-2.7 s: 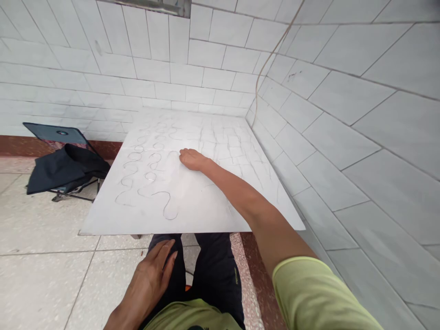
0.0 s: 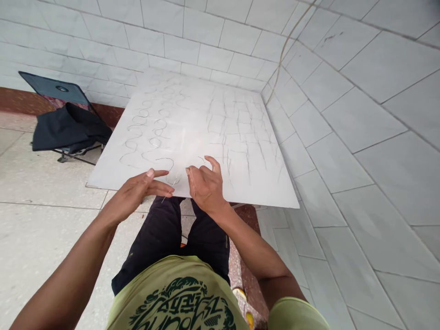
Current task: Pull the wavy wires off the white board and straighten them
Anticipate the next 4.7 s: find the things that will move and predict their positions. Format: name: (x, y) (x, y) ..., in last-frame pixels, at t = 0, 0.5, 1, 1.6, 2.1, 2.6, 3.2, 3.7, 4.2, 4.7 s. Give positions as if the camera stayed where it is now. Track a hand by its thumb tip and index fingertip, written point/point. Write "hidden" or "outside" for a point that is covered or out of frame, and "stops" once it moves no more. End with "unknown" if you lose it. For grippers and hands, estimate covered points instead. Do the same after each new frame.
thin wavy wire: (181, 181) (181, 179) (184, 183) (180, 182) (175, 187) (176, 185) (168, 187) (168, 188) (170, 187) (172, 188)
left hand: (157, 173)/(171, 174) (176, 188)/(182, 174) (171, 195)/(178, 190) (154, 184)/(170, 186) (169, 188)/(174, 185) (154, 189)/(168, 180) (151, 189)/(157, 190) (149, 188)/(155, 189) (146, 182)/(151, 185) (150, 184)/(156, 186)
right hand: (189, 172)/(186, 175) (187, 175)/(183, 177) (191, 173)/(186, 173) (187, 175)/(184, 173) (178, 192)/(178, 188) (184, 194)/(182, 192) (172, 197)/(181, 199) (174, 196)/(182, 200) (185, 200)/(180, 194) (182, 204)/(179, 203)

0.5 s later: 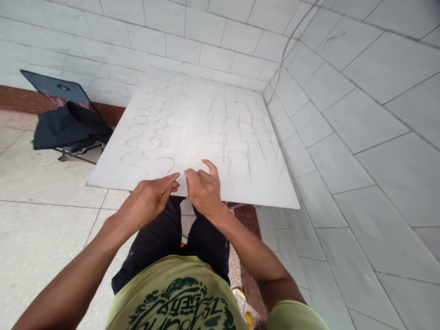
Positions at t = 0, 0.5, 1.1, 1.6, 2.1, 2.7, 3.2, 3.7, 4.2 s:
thin wavy wire: (182, 179) (185, 182) (180, 182) (176, 187) (176, 185) (169, 187) (169, 188) (170, 186) (173, 188)
left hand: (177, 188)/(183, 174) (172, 194)/(179, 190) (156, 184)/(171, 186) (170, 187)/(175, 185) (155, 189)/(169, 179) (152, 188)/(158, 189) (150, 187)/(156, 188) (147, 181)/(152, 184) (151, 183)/(156, 186)
right hand: (188, 175)/(184, 176) (192, 173)/(187, 173) (188, 175)/(185, 172) (179, 191)/(179, 188) (185, 194)/(183, 192) (173, 197)/(181, 199) (175, 195)/(183, 199) (186, 200)/(181, 194) (183, 204)/(180, 202)

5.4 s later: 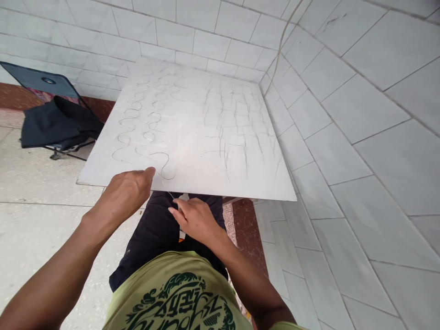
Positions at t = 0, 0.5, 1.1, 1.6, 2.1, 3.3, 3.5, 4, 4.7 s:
thin wavy wire: (167, 192) (178, 189) (179, 188) (178, 188) (177, 179) (195, 182) (200, 179) (201, 177) (202, 129)
left hand: (145, 183)/(147, 185) (163, 181)/(166, 186) (166, 169)/(169, 173) (165, 175)/(168, 178) (167, 177)/(171, 181) (176, 162)/(178, 166) (173, 160)/(175, 162) (177, 165)/(177, 166) (170, 169)/(167, 157)
right hand: (171, 209)/(175, 208) (187, 192)/(181, 199) (188, 199)/(183, 203) (185, 205)/(186, 208) (182, 188)/(185, 195) (194, 174)/(196, 180) (200, 171)/(201, 177) (200, 172)/(203, 175) (202, 122)/(203, 122)

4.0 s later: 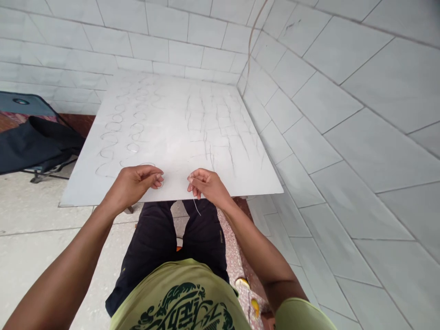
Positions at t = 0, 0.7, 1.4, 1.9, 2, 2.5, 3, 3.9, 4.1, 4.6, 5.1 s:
thin wavy wire: (189, 183) (185, 136) (193, 129) (190, 141) stops
thin dark wavy wire: (154, 168) (154, 168) (154, 168) (150, 172) (152, 172) (156, 184) (159, 186) (159, 194) (158, 193) (162, 185) (165, 187)
left hand: (162, 175)/(164, 176) (156, 180)/(152, 168) (150, 211)/(150, 198) (154, 226)/(159, 216) (153, 228)/(158, 218) (145, 216)/(146, 210) (144, 186)/(144, 181) (146, 196)/(147, 197) (143, 196)/(145, 199) (155, 193)/(153, 195) (157, 197)/(160, 187)
right hand: (186, 178)/(190, 181) (185, 130)/(185, 129) (193, 116)/(194, 118) (152, 199)/(154, 193) (153, 200)/(156, 197) (168, 204)/(164, 204) (177, 206)/(171, 208) (181, 216)/(176, 217) (181, 216)/(174, 218) (172, 193)/(167, 188) (173, 192)/(169, 192)

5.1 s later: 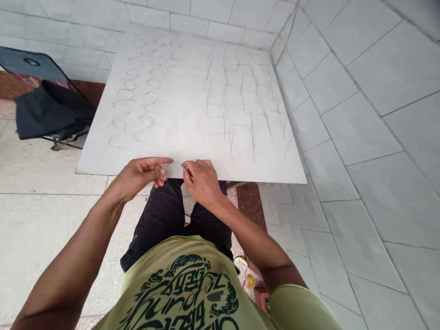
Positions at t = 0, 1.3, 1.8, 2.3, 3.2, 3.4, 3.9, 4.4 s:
thin dark wavy wire: (177, 163) (170, 161) (171, 160) (177, 158) (171, 169) stops
left hand: (170, 172)/(172, 163) (160, 177)/(168, 179) (160, 178)/(166, 170) (164, 186)/(170, 163) (161, 166)/(161, 171) (162, 169)/(162, 171) (156, 165)/(157, 168) (156, 164)/(156, 168)
right hand: (185, 170)/(181, 169) (182, 158)/(178, 162) (185, 157)/(182, 160) (186, 157)/(184, 160) (186, 177)/(177, 176) (186, 175)/(181, 183) (180, 180)/(181, 183) (182, 185)/(181, 187)

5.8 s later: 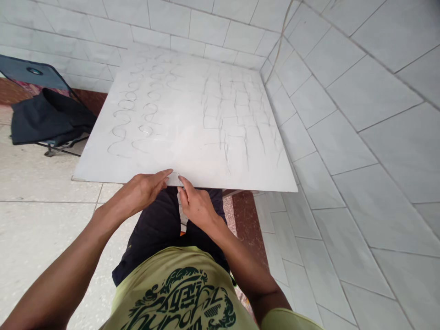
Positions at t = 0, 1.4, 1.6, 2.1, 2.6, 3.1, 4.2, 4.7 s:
thin dark wavy wire: (175, 174) (181, 166) (181, 167) (191, 156) (196, 151) (198, 112) (204, 117) (204, 117)
thin wavy wire: (140, 145) (140, 145) (140, 145) (140, 145) (140, 145) (140, 145) (133, 143) (143, 155)
left hand: (165, 184)/(171, 171) (164, 176)/(169, 172) (163, 172)/(167, 170) (196, 198)/(194, 201) (197, 184)/(193, 190) (191, 141)/(191, 140) (148, 147)/(145, 145) (156, 159)/(159, 160)
right hand: (179, 190)/(179, 177) (190, 183)/(190, 167) (189, 183)/(190, 168) (195, 172)/(198, 158) (199, 166)/(202, 152) (206, 170)/(203, 163) (205, 177)/(199, 172) (196, 171)/(191, 168)

